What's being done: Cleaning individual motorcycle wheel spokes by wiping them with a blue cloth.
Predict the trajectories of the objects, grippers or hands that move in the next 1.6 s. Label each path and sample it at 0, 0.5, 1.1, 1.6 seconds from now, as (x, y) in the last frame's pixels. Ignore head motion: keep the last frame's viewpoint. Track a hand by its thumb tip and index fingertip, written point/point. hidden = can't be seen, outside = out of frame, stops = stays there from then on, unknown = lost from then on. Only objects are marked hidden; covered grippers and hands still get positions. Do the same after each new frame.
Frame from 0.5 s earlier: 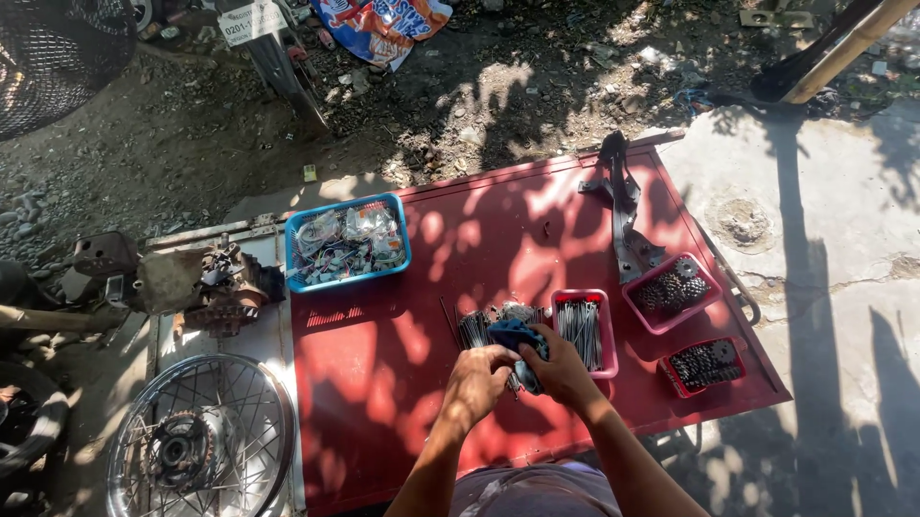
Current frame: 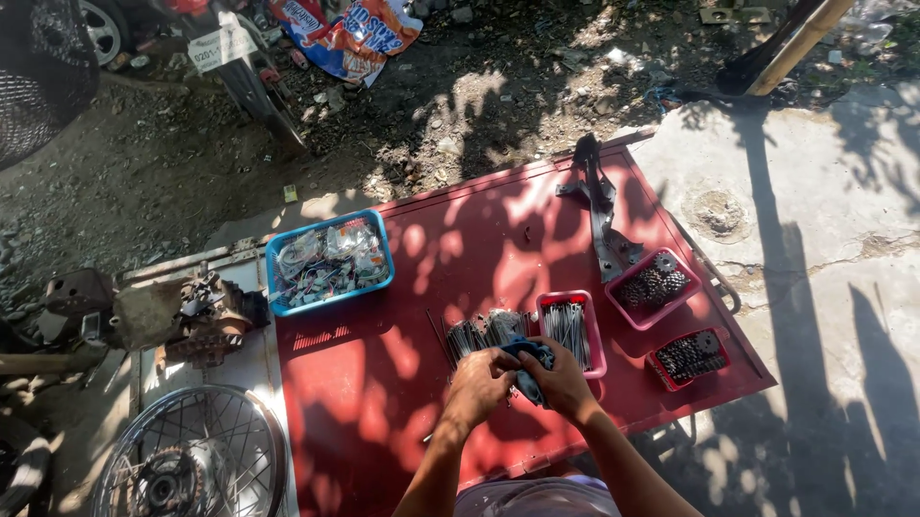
blue cloth: (529, 365) (577, 352) (576, 330) (576, 346)
metal wheel spoke: hidden (545, 352) (547, 324) (557, 331)
left hand: (513, 374)/(516, 366) (564, 350)/(553, 376) (561, 325)/(545, 360) (578, 330)/(549, 360)
right hand: (518, 354)/(519, 346) (568, 332)/(564, 324) (598, 315)/(576, 303) (585, 338)/(575, 323)

